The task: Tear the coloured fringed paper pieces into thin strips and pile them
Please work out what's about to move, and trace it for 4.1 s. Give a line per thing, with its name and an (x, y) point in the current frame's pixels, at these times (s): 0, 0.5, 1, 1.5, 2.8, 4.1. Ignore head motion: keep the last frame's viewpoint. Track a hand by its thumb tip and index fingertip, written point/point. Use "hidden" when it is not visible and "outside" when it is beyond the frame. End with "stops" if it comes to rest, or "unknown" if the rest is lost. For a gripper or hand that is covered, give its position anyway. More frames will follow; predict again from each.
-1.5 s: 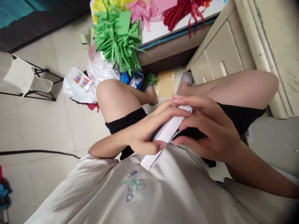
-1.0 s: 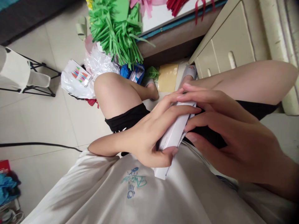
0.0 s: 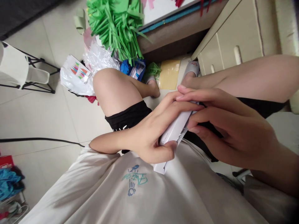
white packet with colourful tassel picture: (174, 135) (175, 134) (176, 135) (171, 129) (177, 116) (174, 115)
left hand: (177, 151)/(207, 113) (179, 144)/(204, 110) (180, 149)/(206, 110) (172, 120)/(201, 99) (171, 115)/(179, 101) (169, 99)/(161, 102)
right hand: (195, 125)/(191, 130) (195, 125)/(190, 130) (200, 127)/(194, 128) (188, 123)/(191, 125) (197, 92)/(200, 101) (182, 104)/(168, 93)

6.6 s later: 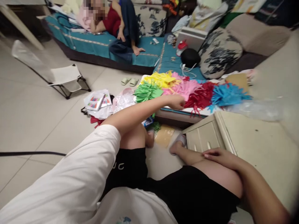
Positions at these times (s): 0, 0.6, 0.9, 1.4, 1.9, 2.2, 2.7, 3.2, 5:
left hand: (183, 107)/(180, 109) (159, 96)/(157, 97) (151, 89)/(150, 91) (158, 91)/(156, 94) (163, 96)/(162, 98) (172, 99)/(169, 102) (171, 98)/(168, 102) (172, 101)/(167, 105) (165, 103)/(159, 108)

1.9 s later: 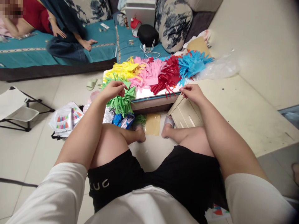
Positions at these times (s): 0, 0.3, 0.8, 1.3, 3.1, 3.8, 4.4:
blue fringed paper bundle: (193, 65) (193, 65) (193, 65) (193, 65) (192, 61) (155, 71) (190, 71)
left hand: (127, 88)/(127, 91) (136, 88)/(134, 93) (133, 87)/(132, 92) (135, 90)/(132, 96) (130, 95)/(128, 102) (126, 94)/(126, 101) (127, 93)/(128, 100)
right hand: (178, 90)/(179, 91) (169, 90)/(170, 89) (176, 75)/(176, 77) (169, 85)/(170, 84) (190, 60)/(193, 58) (169, 68)/(165, 64) (183, 79)/(185, 79)

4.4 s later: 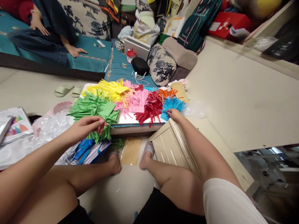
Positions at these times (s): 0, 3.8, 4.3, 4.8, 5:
tan paper sheet: (131, 151) (150, 136) (166, 105) (179, 90) (179, 90)
light green fringed paper sheet: (117, 144) (81, 123) (83, 131) (90, 143) (82, 132)
left hand: (107, 121)/(106, 128) (58, 103)/(52, 110) (72, 131)/(72, 126) (67, 144)/(69, 142) (56, 135)/(58, 130)
right hand: (166, 110)/(167, 111) (158, 134)/(155, 124) (170, 114)/(173, 111) (178, 120)/(179, 111) (174, 136)/(177, 125)

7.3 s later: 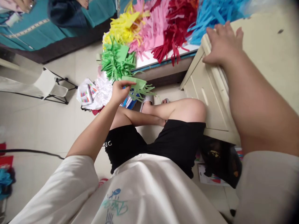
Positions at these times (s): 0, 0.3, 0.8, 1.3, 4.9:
light green fringed paper sheet: (138, 86) (129, 78) (125, 63) (133, 58) (214, 65)
left hand: (131, 86)/(134, 83) (124, 77)/(127, 73) (118, 62)/(121, 56) (127, 57)/(129, 53) unknown
right hand: (201, 58)/(209, 26) (200, 67)/(204, 36) (198, 57)/(207, 28) (201, 56)/(206, 32) (218, 51)/(222, 56)

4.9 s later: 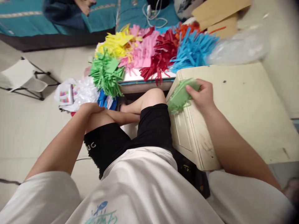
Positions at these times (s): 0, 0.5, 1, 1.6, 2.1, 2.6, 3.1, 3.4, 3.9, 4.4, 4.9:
light green fringed paper sheet: (182, 95) (184, 93) (185, 90) (223, 96) (220, 101) (216, 101) (209, 96) (208, 96) (207, 100) (204, 99) (202, 102)

